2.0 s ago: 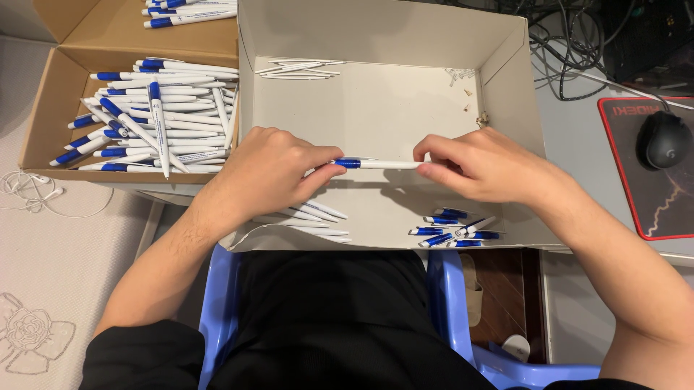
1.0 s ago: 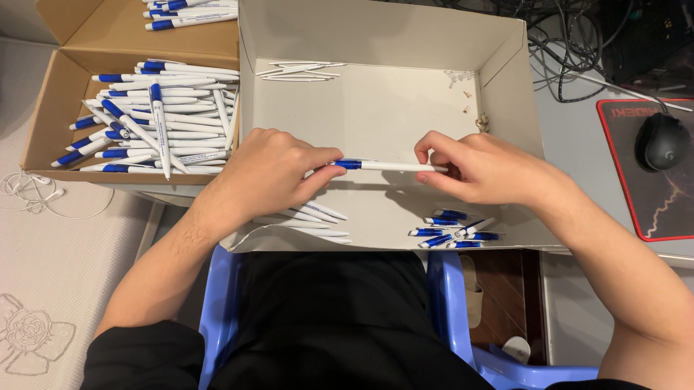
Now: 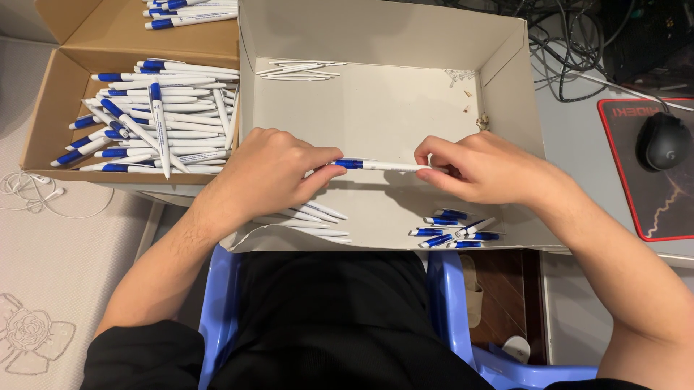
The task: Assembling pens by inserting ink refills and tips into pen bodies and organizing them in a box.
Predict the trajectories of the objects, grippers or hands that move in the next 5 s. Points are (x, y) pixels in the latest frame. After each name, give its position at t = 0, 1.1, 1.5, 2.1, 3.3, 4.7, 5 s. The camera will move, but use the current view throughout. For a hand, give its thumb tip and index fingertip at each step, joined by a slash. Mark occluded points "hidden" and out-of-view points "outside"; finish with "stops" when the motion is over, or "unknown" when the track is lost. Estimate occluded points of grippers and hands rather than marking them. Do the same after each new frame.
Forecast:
white pen barrel: (394, 167) (392, 167) (399, 168) (409, 163) (417, 172) hidden hidden
blue pen top with clip: (349, 164) (349, 164) (350, 163) (351, 162) (345, 159) (370, 178) (367, 174)
thin white ink refill: hidden hidden hidden (374, 162) (382, 173) hidden hidden
left hand: (335, 169)/(345, 161) (335, 170)/(343, 162) (335, 169)/(343, 162) (334, 169)/(342, 159) (330, 166)/(337, 152) (356, 176)/(359, 172) (351, 168)/(354, 167)
right hand: (428, 172)/(430, 169) (426, 166)/(425, 169) (428, 178)/(430, 167) (430, 168)/(431, 170) (438, 175)/(436, 167) (376, 191)/(357, 193) (378, 191)/(360, 195)

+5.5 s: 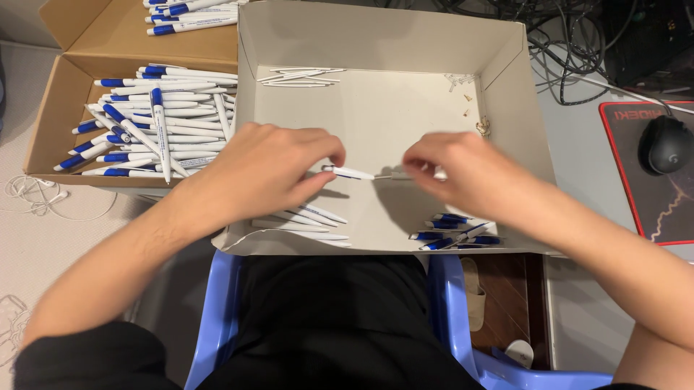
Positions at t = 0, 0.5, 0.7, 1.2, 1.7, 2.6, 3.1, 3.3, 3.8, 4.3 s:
white pen barrel: (423, 175) (423, 175) (423, 175) (423, 175) (415, 173) (435, 143) (365, 180) (326, 182) (285, 200) (301, 196)
blue pen top with clip: (347, 172) (407, 204) (424, 213) (433, 218) stops
thin white ink refill: (388, 177) hidden hidden hidden (388, 171) (352, 139) (337, 112) (339, 110) (337, 113) (342, 110)
left hand: (324, 175)/(335, 166) (387, 190)/(393, 196) (400, 194)/(404, 207) (411, 171)/(424, 181) (382, 165)/(380, 163) (309, 139)/(308, 140) (292, 112)/(288, 120) (292, 112)/(289, 119) (290, 112)/(287, 120) (301, 106)/(295, 117)
right hand: (413, 172)/(405, 170) (485, 103)/(485, 112) (507, 103)/(493, 114) (508, 107)/(498, 116) (421, 184)/(424, 175) (445, 143)/(454, 138) (382, 182)/(379, 182) (341, 187)/(346, 183) (315, 207)/(309, 192) (378, 113)/(380, 94)

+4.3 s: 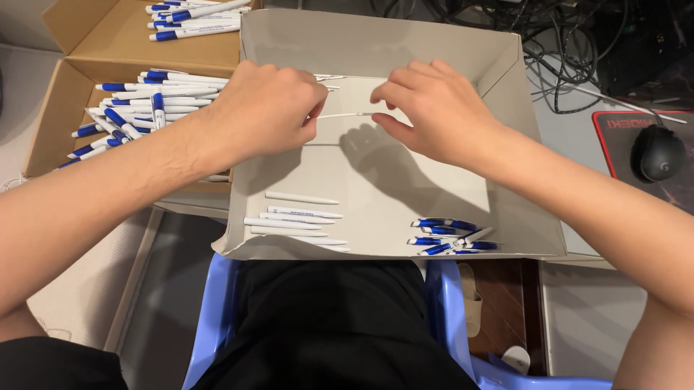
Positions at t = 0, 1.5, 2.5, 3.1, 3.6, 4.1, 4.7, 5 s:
thin white ink refill: (342, 115) (308, 82) hidden hidden hidden hidden hidden hidden
white pen with blue top: (159, 115) (159, 115) (134, 82) (375, 141) (379, 160) (377, 158) (376, 163) (378, 164)
left hand: (301, 110)/(295, 121) (194, 29)/(195, 24) (132, 36)/(107, 54) (358, 146)/(345, 139) (344, 170)/(346, 160) (345, 166)/(339, 161) (348, 172)/(348, 156) (352, 174)/(347, 164)
right hand: (378, 118)/(379, 100) (497, 80)/(484, 90) (446, 140)/(455, 138) (406, 151)/(391, 147) (410, 165)/(400, 160) (408, 164)/(400, 161) (407, 162)/(408, 175) (409, 160)/(411, 175)

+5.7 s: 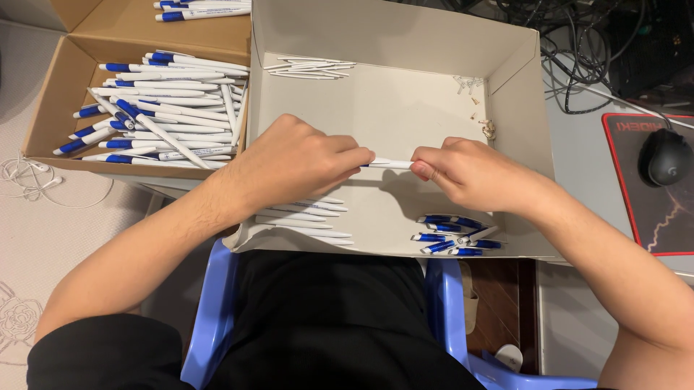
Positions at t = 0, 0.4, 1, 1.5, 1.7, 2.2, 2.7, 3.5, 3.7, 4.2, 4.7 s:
left hand: (351, 164)/(357, 161) (360, 167)/(356, 158) (358, 171)/(342, 178) (358, 169)/(361, 170) (363, 188)/(367, 160) (358, 177)/(354, 174) (359, 176)/(350, 177) (358, 178)/(351, 179) (359, 178)/(353, 178) stops
right hand: (419, 165)/(431, 184) (412, 168)/(424, 180) (416, 168)/(436, 184) (414, 168)/(437, 177) (413, 169)/(430, 179) (415, 165)/(422, 179) (412, 175)/(417, 173) (414, 175)/(418, 173) (412, 167)/(423, 183) (415, 178)/(422, 172) (415, 175)/(421, 178)

